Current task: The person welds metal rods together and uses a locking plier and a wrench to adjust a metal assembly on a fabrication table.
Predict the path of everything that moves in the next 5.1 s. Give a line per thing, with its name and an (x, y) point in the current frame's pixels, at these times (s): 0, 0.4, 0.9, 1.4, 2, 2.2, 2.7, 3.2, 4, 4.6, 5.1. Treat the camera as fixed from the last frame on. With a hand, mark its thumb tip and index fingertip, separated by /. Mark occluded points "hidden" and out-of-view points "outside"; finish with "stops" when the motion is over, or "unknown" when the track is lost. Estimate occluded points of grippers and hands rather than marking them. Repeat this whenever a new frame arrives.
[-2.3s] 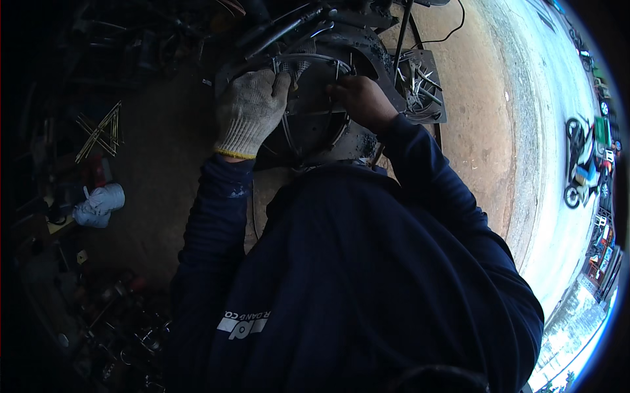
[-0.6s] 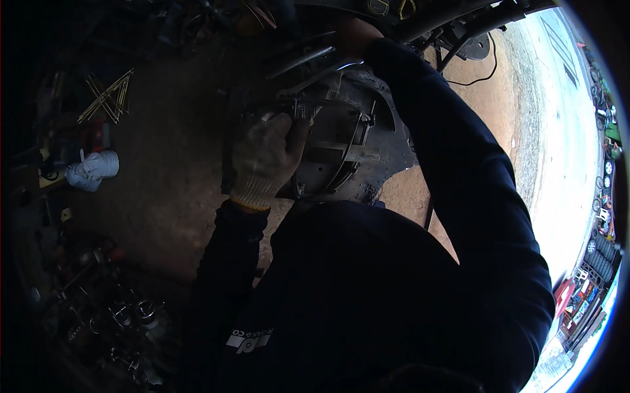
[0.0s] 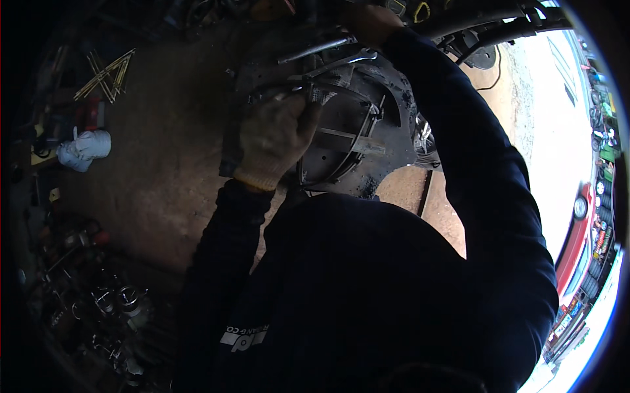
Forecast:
long screwdriver with black handle: hidden (402, 39) (363, 39) (356, 42) (340, 47) (344, 49) (343, 52) (333, 64) (333, 42) (316, 76) (487, 120)
left hand: (318, 106)/(303, 113) (314, 110)/(300, 111) (310, 108)/(296, 109) (312, 106)/(292, 114) (306, 110)/(306, 106) (304, 110)/(304, 108) (309, 112)/(303, 110) (309, 114)/(304, 112) (314, 118)/(295, 118) (311, 122)/(298, 122) (309, 137)/(264, 96)
right hand: (347, 26)/(348, 17) (386, 7)/outside outside outside (344, 4)/(337, 10) outside outside (348, 38)/(349, 27) outside outside (504, 94)/(486, 74)

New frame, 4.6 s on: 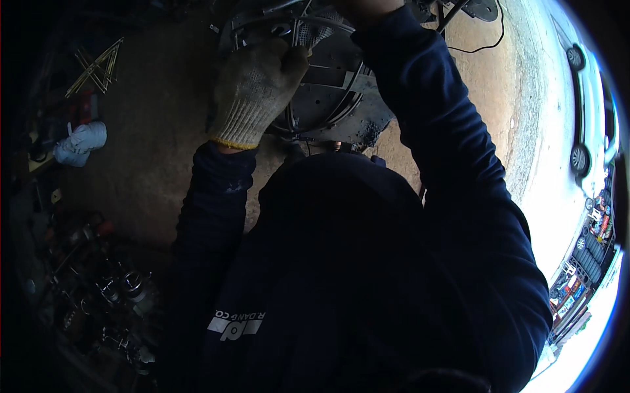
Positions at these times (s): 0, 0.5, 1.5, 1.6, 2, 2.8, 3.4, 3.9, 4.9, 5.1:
long screwdriver with black handle: (306, 5) (499, 59) (371, 68) (369, 69) (386, 69) (412, 85) (418, 85) (368, 83) (376, 87) (386, 88)
left hand: (304, 59)/(290, 60) (301, 71)/(251, 35) (307, 79)/(250, 34) (307, 80)/(252, 34) (307, 89)/(253, 37) (223, 65)/(228, 60) (215, 49)/(227, 50) (219, 50)/(236, 50) (259, 70)/(258, 74) (260, 67)/(259, 72)
right hand: outside (515, 32)/(493, 13) (344, 80)/(361, 86) (346, 81)/(362, 85) (365, 78)/(378, 81) (388, 80)/(382, 85) (395, 78)/(392, 84) (339, 87)/(351, 86) (346, 91)/(357, 93) (361, 89)/(371, 93)

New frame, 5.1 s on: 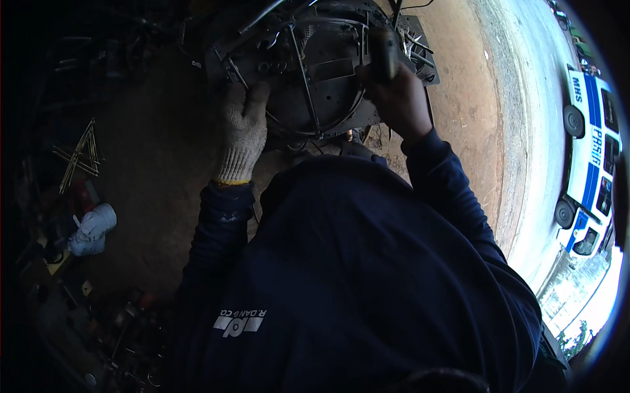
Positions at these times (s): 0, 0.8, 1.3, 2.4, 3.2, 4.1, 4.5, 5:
long screwdriver with black handle: (382, 65) (414, 158) (374, 179) (356, 158) (350, 156) (352, 153) (353, 167) (345, 165)
curved welded metal rod frame: (300, 74) (316, 85) (316, 85) (316, 85) (313, 83) (312, 80) (291, 73) (294, 74)
left hand: (261, 86)/(259, 92) (373, 172)/(377, 157) (352, 168)/(351, 157) (317, 105)/(307, 67) (304, 90)/(295, 59) (301, 94)/(277, 58) (270, 110)/(258, 107) (263, 104)/(261, 104)
right hand: (362, 73)/(370, 74) (424, 174)/(408, 164) (386, 187)/(387, 175) (369, 184)/(373, 179) (366, 181)/(370, 171) (367, 178)/(368, 170) (370, 191)/(374, 192) (359, 190)/(362, 188)

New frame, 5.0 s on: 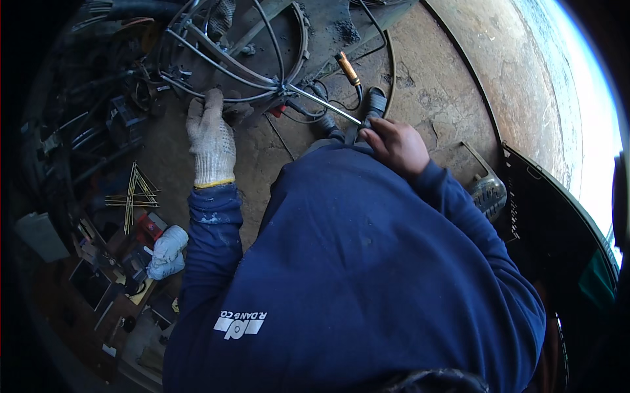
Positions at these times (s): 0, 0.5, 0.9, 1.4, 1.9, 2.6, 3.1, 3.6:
long screwdriver with black handle: (340, 111) (340, 111) (338, 108) (340, 105) (326, 96) (389, 90) (362, 15) (178, 133)
curved welded metal rod frame: (228, 51) (228, 48) (225, 50) (226, 46) (246, 47) (237, 45) (228, 53) (228, 53)
left hand: (216, 91)/(220, 91) (217, 89)/(221, 89) (216, 90)/(219, 88) (216, 90)/(218, 87) (224, 82)/(229, 80) (229, 88)/(236, 80) (234, 108)/(233, 100) (201, 112)/(192, 101)
right hand: (363, 132)/(372, 130) (362, 132)/(369, 127) (364, 131)/(369, 121) (364, 125)/(369, 120) (344, 111)/(352, 110) (399, 122)/(408, 111) (388, 70)/(380, 51) (300, 146)/(265, 102)

